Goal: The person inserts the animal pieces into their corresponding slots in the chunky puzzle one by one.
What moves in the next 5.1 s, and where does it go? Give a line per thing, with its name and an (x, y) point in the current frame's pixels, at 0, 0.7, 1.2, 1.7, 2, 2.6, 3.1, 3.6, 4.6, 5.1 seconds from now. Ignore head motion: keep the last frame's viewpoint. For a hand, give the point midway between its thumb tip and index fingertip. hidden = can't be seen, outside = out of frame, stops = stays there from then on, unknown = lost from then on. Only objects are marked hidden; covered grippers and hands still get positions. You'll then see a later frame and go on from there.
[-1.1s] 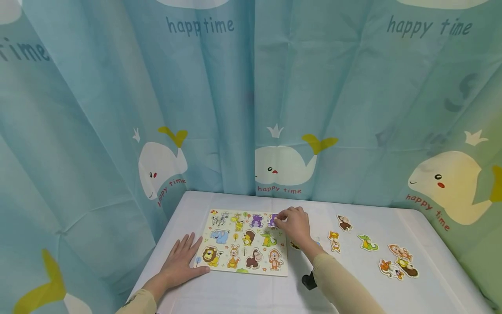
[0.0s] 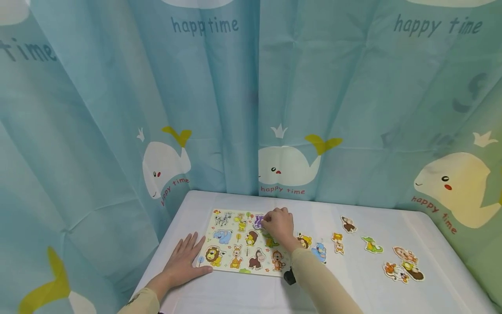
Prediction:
right hand: (263, 223) (260, 222) (260, 221) (260, 221) (260, 221) (263, 220) (276, 213) (287, 214) (316, 224) (350, 236)

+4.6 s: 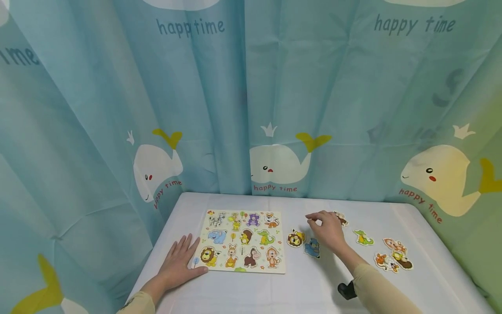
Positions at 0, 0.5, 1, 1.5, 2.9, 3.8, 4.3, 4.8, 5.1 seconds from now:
orange and white fox puzzle piece: (386, 263) (386, 263) (386, 263) (386, 263) (380, 261) (372, 261) stops
right hand: (309, 220) (342, 231) (375, 241) (387, 255) (386, 263) (376, 263) stops

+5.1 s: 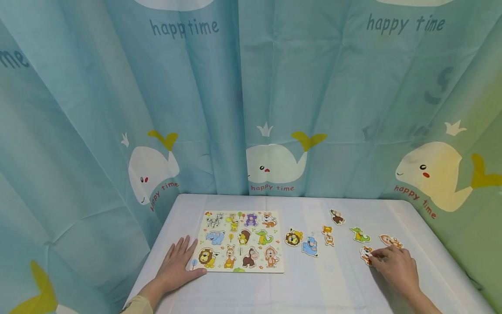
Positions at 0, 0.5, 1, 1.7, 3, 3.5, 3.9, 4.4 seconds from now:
orange and white fox puzzle piece: (367, 256) (367, 256) (368, 256) (357, 243) (290, 217) (277, 215) (272, 217) (268, 218)
right hand: (374, 260) (373, 259) (372, 258) (361, 246) (291, 219) (280, 217) (274, 218) (270, 221)

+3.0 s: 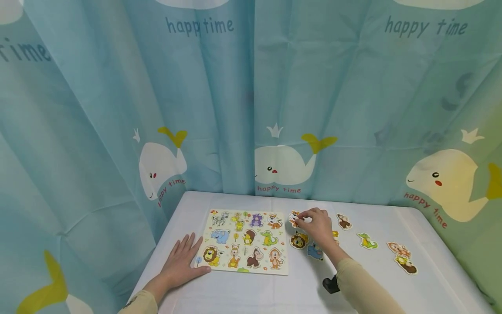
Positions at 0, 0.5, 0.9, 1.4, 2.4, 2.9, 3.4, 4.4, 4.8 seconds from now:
orange and white fox puzzle piece: (296, 219) (283, 217) (277, 218) (274, 220) stops
right hand: (297, 221) (285, 218) (279, 220) (275, 222) (274, 223) (274, 223) (274, 224) (278, 220) (286, 215)

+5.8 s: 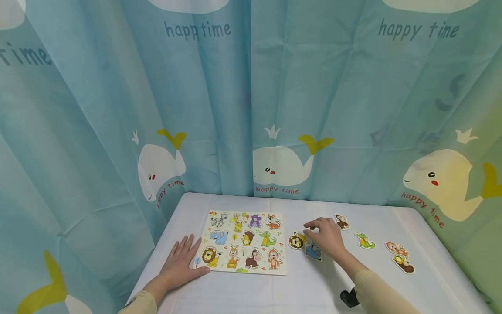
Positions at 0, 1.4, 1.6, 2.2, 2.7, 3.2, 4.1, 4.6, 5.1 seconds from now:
right hand: (305, 230) (317, 252) (316, 252) (316, 250) (318, 252) (318, 255) (317, 253) (316, 253) (311, 247)

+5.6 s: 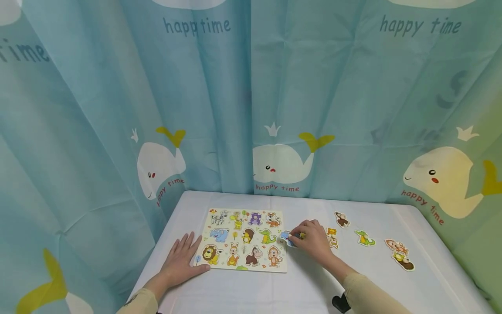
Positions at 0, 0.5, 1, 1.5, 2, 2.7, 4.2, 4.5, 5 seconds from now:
blue elephant puzzle piece: (288, 237) (262, 235) (243, 234) (232, 231) (225, 231) (218, 235) stops
right hand: (290, 239) (264, 236) (245, 234) (234, 230) (226, 231) (220, 235) stops

